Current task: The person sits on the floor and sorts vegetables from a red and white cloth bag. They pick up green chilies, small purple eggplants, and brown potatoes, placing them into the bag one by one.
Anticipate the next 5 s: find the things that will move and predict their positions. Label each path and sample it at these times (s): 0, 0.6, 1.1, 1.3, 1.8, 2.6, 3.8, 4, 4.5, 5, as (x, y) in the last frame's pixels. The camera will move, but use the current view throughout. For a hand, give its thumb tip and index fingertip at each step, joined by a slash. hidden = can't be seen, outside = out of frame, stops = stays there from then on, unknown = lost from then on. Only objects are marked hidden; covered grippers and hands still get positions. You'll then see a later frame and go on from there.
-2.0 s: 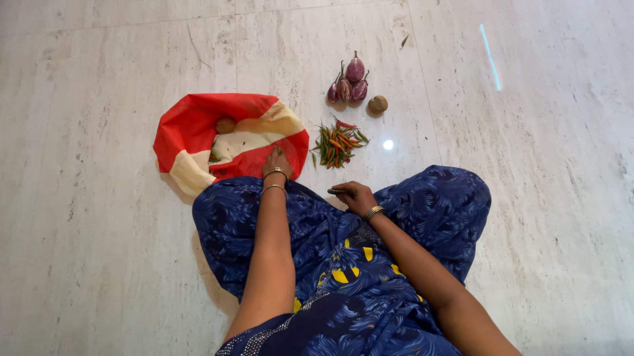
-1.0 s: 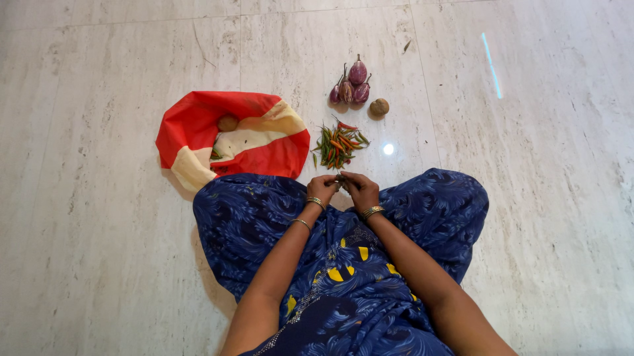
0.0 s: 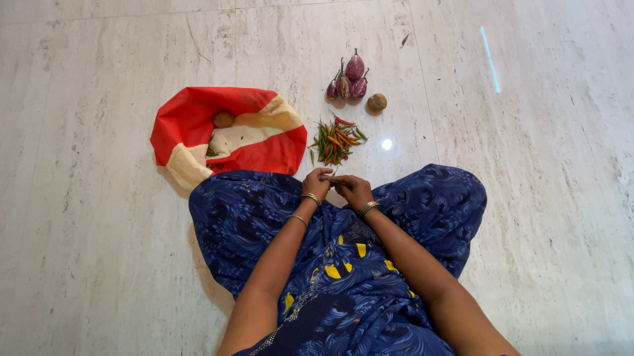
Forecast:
small dark wiping cloth: (338, 183) (334, 190) (332, 191) (331, 190) (328, 192) (328, 191) (332, 176) stops
green chili: (333, 175) (320, 151) hidden hidden hidden hidden hidden hidden hidden hidden
green chili: hidden hidden hidden hidden (213, 141) (212, 127) (306, 153) (330, 168) (330, 175) (333, 168)
left hand: (327, 180)/(330, 172) (317, 158)/(319, 149) (234, 151)/(221, 148) (234, 155)/(221, 153) (235, 150)/(223, 144) (224, 132)/(219, 123) (307, 154)/(301, 142) (330, 170)/(329, 161) (331, 179)/(332, 164) (332, 177)/(333, 166)
right hand: (338, 186)/(335, 178) (335, 193)/(330, 187) (335, 192)/(331, 185) (333, 194)/(329, 187) (331, 195)/(325, 188) (331, 193)/(325, 186) (336, 180)/(332, 166) (342, 173)/(337, 165) (336, 180)/(334, 174) (338, 177)/(335, 170)

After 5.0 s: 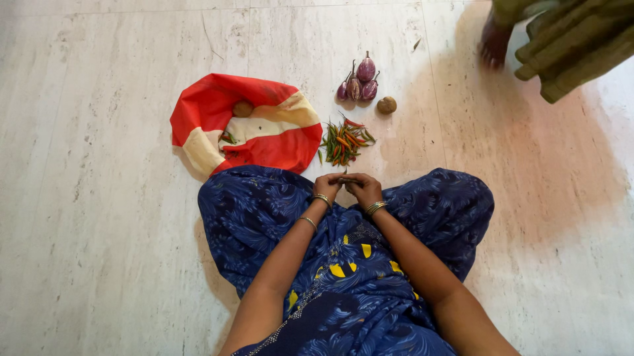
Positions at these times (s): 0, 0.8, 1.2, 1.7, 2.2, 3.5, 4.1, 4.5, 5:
red and white cloth bag: (246, 124) (246, 124) (246, 124) (241, 125) (225, 118) stops
brown potato: (243, 109) (243, 109) (243, 109) (243, 109) (243, 109) (225, 64) (232, 91) (253, 105) (313, 140)
left hand: (342, 183)/(343, 173) (340, 177)/(340, 172) (341, 171)/(342, 165) (302, 160)/(298, 159) (263, 137)/(255, 137) (241, 107)/(237, 87) (244, 116)/(236, 113) (267, 131)/(252, 118) (322, 144)/(316, 149)

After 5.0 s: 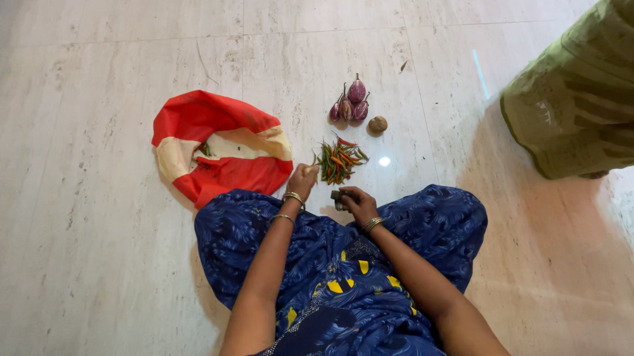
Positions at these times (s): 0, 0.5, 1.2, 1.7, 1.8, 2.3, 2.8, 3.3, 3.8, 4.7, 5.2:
small dark wiping cloth: (339, 198) (347, 201) (336, 208) (344, 201) (335, 211) (343, 200) (335, 211) (352, 200) (337, 208) (345, 201) (352, 199)
brown potato: (308, 173) (341, 213) (329, 201) (337, 208) (329, 200) (337, 206) (329, 199) (341, 205) (331, 197) (335, 197) (343, 204)
left hand: (316, 169)/(311, 173) (339, 191)/(343, 195) (320, 185)/(334, 193) (332, 188)/(339, 193) (321, 186)/(330, 190) (329, 186)/(338, 196) (319, 186)/(323, 188) (332, 191)/(339, 194) (319, 188)/(326, 190) (325, 187)/(336, 195) (335, 191)/(341, 192)
right hand: (344, 198)/(341, 190) (348, 197)/(345, 192) (338, 210)/(332, 204) (346, 201)/(342, 195) (339, 209)/(334, 202) (347, 199)/(344, 193) (337, 211)/(330, 206) (352, 198)/(348, 192) (340, 209)/(333, 203) (349, 201)/(343, 195) (352, 198)/(348, 190)

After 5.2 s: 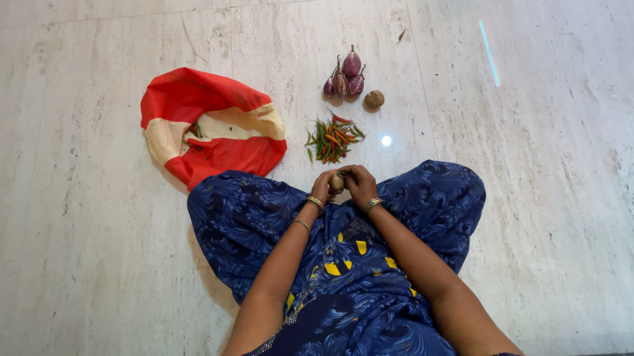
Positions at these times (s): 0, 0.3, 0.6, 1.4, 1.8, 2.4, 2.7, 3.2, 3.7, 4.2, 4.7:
small dark wiping cloth: (347, 178) (333, 184) (328, 189) (349, 175) (343, 176) (348, 178) (348, 179) (348, 179) (350, 180) stops
brown potato: (337, 183) (327, 177) (323, 175) (337, 183) (329, 173) (338, 173) stops
left hand: (330, 171)/(337, 172) (320, 166)/(326, 170) (312, 163)/(320, 164) (332, 170)/(339, 174) (321, 163)/(329, 164) (330, 168)/(338, 162) (331, 168)/(337, 161) (336, 172)/(337, 162) stops
right hand: (347, 178)/(343, 170) (339, 183)/(333, 178) (334, 190)/(326, 188) (349, 173)/(345, 167) (339, 179)/(338, 164) (336, 181)/(342, 163) (336, 180)/(341, 164) (338, 179)/(342, 164) (342, 178)/(343, 164) (346, 177)/(343, 166) (348, 176)/(342, 167)

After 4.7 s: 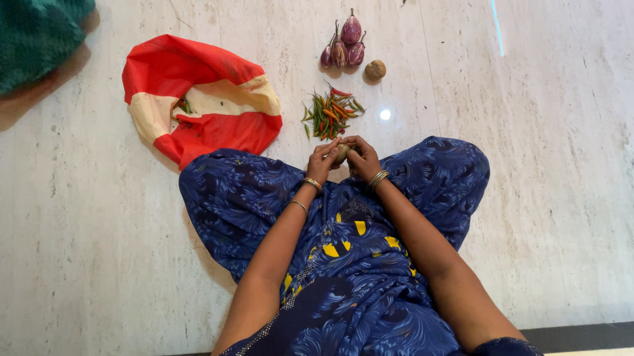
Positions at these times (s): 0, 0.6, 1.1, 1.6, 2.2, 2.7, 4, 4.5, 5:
brown potato: (342, 152) (342, 153) (343, 153) (339, 153) (335, 156) (335, 158) (331, 161) (333, 163) (342, 146)
left hand: (337, 149)/(339, 139) (335, 149)/(340, 140) (334, 152)/(340, 145) (327, 153)/(337, 144) (326, 151)/(331, 148) (327, 154)/(329, 150) (324, 157)/(325, 153) (325, 159)/(326, 154) (318, 145)/(338, 141)
right hand: (349, 151)/(344, 142) (352, 151)/(346, 142) (352, 149)/(348, 140) (346, 154)/(345, 141) (340, 159)/(339, 145) (341, 158)/(341, 147) (340, 159)/(344, 140) (343, 152)/(346, 141) (335, 159)/(341, 135)

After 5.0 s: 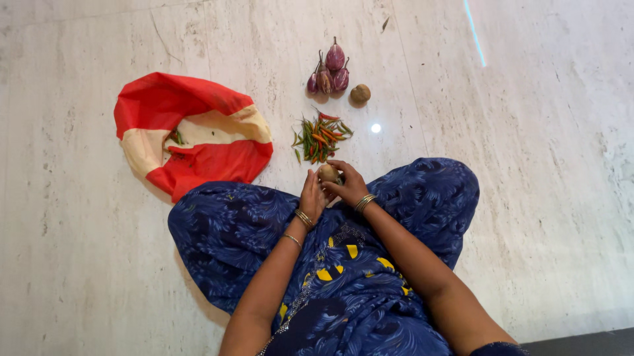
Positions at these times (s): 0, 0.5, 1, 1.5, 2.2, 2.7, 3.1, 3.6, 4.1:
small dark wiping cloth: (341, 178) (375, 128) (386, 144) (359, 167) (335, 183) (330, 181) (330, 173) (324, 179) (324, 180)
brown potato: (329, 174) (381, 102) (366, 99) stops
green chili: hidden hidden hidden (173, 135) (173, 140) (198, 131) (304, 161) (317, 180) (317, 175)
left hand: (307, 172)/(327, 166) (320, 175)/(330, 172) (308, 167)/(308, 159) (194, 144)/(184, 141) (202, 149)/(186, 148) (199, 138)/(196, 125) (306, 170)/(304, 158) (326, 182)/(322, 170) (321, 180)/(318, 168)
right hand: (325, 185)/(330, 162) (375, 107)/(390, 95) (379, 121)/(403, 107) (357, 162)/(364, 146) (338, 185)/(334, 169) (331, 186)/(331, 172) (333, 175)/(329, 164) (329, 180)/(322, 169) (328, 183)/(322, 173)

